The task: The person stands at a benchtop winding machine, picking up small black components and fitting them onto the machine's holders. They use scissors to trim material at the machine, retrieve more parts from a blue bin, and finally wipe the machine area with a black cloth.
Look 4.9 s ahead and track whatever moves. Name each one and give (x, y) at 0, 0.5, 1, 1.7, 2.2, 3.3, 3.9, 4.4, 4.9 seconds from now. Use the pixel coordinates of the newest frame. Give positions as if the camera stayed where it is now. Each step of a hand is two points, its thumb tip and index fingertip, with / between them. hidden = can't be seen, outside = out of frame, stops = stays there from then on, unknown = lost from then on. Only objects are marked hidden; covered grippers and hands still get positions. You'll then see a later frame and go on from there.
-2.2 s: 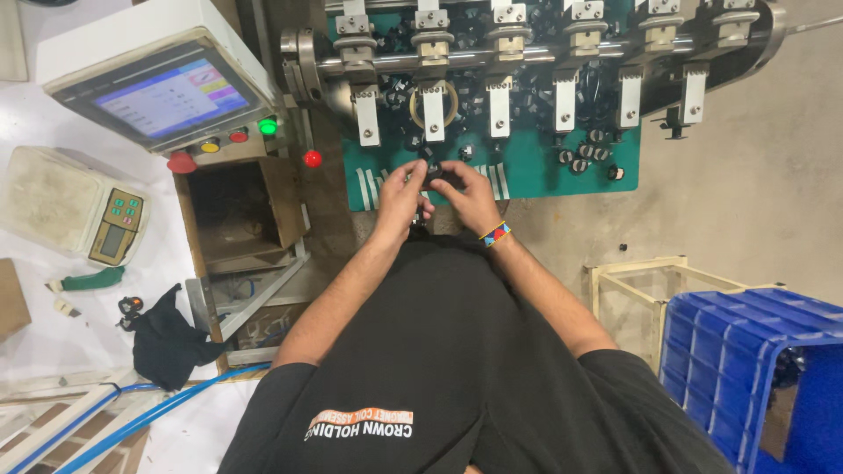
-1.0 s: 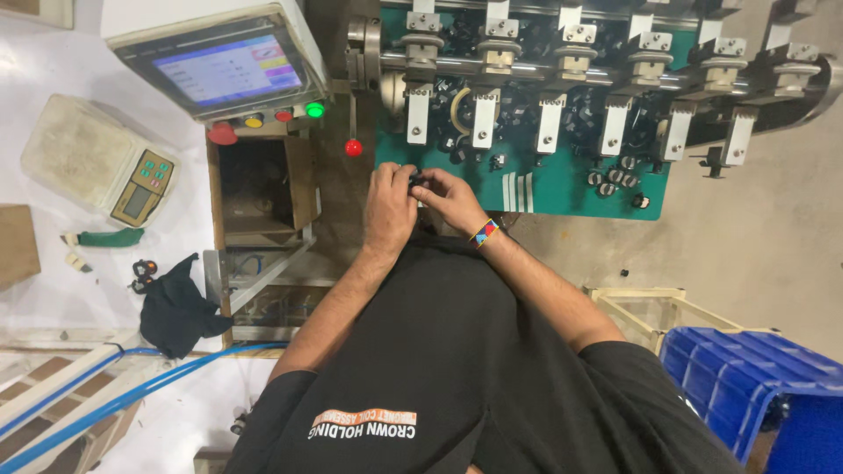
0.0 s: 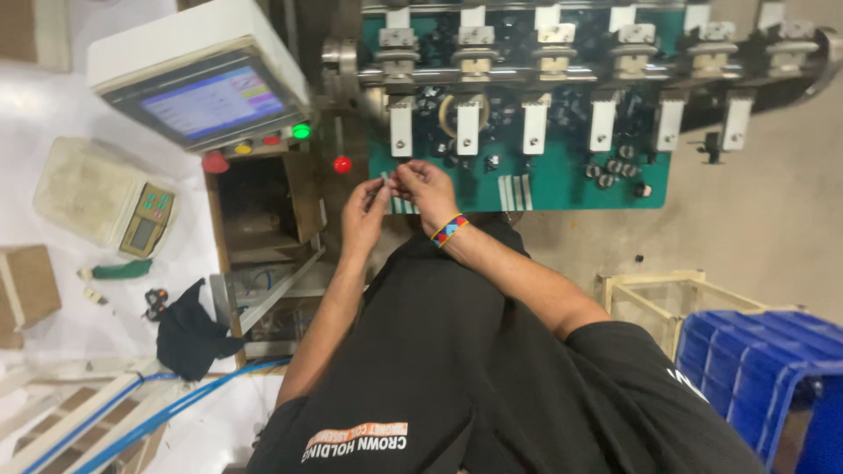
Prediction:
handful of taped black coils: (610, 170) (610, 170) (610, 170) (610, 170) (604, 170) (479, 251) (331, 419) (328, 434) hidden
small handful of taped black coils: (643, 190) (643, 190) (639, 187) (633, 182) (631, 178) (619, 177) (369, 361) (342, 408) hidden
left hand: (385, 190)/(383, 179) (421, 223)/(414, 224) (467, 223)/(455, 221) (571, 224)/(564, 177) (608, 193)/(612, 154) (484, 253)/(478, 240) (348, 395)/(331, 389) (345, 408)/(319, 413) (464, 305)/(461, 290)
right hand: (403, 168)/(398, 168) (531, 188)/(556, 168) (597, 167)/(630, 140) (615, 212)/(623, 149) (609, 188)/(615, 148) (593, 176)/(606, 166) (382, 372)/(369, 366) (362, 407)/(331, 395) (595, 321)/(605, 312)

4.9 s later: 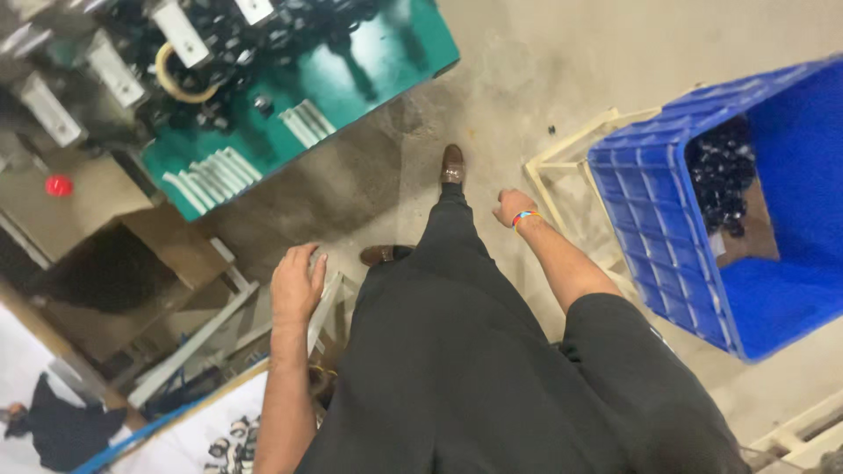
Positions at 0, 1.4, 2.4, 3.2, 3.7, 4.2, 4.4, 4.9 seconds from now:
black plastic bobbin: (552, 129) (552, 129) (528, 139) (484, 146) (370, 107) (288, 117) hidden hidden
black plastic bobbin: hidden (362, 105) (385, 115) (493, 117) hidden hidden hidden hidden
left hand: (324, 260)/(316, 247) (372, 112)/(357, 97) (395, 107)/(390, 104) (504, 117)/(497, 108) (352, 203)/(342, 206) (258, 197)/(257, 197) (253, 198)/(253, 197) (174, 208)/(208, 217)
right hand: (484, 206)/(493, 192) (524, 106)/(530, 102) (524, 115)/(528, 111) (483, 97)/(471, 111) (362, 106)/(352, 96) (269, 119)/(249, 114) (223, 94)/(221, 91) (407, 145)/(420, 145)

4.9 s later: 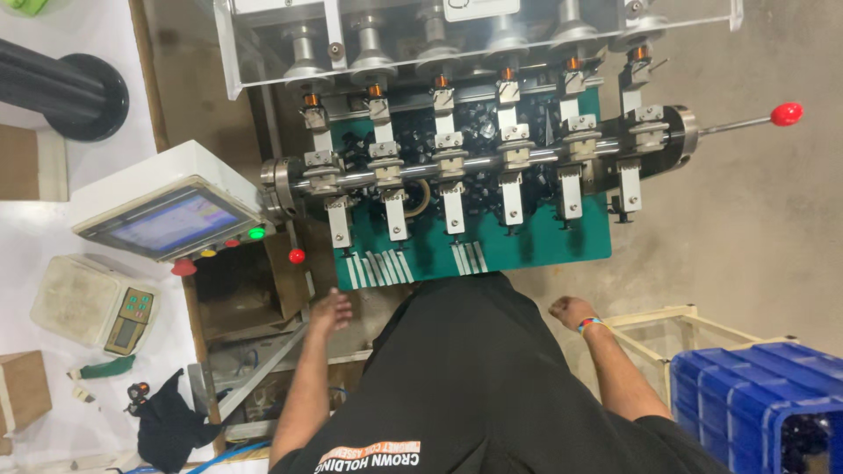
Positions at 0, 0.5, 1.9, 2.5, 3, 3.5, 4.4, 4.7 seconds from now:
black cloth: (165, 421) (165, 421) (165, 421) (165, 421) (165, 421) (166, 416) (169, 400) (167, 383)
short red-knob locking lever: (296, 255) (286, 235) (290, 235) (300, 246) (293, 256) (293, 256) (293, 256) hidden
left hand: (337, 276)/(352, 287) (270, 228)/(292, 246) (283, 223)/(310, 224) (234, 232)/(269, 207) (229, 252)/(264, 243) unknown
right hand: (541, 301)/(548, 302) (833, 71)/(771, 77) (676, 156)/(683, 173) (728, 99)/(658, 101) (714, 104)/(674, 103) (523, 281)/(525, 277) (226, 402)/(202, 370) (200, 419)/(167, 357)

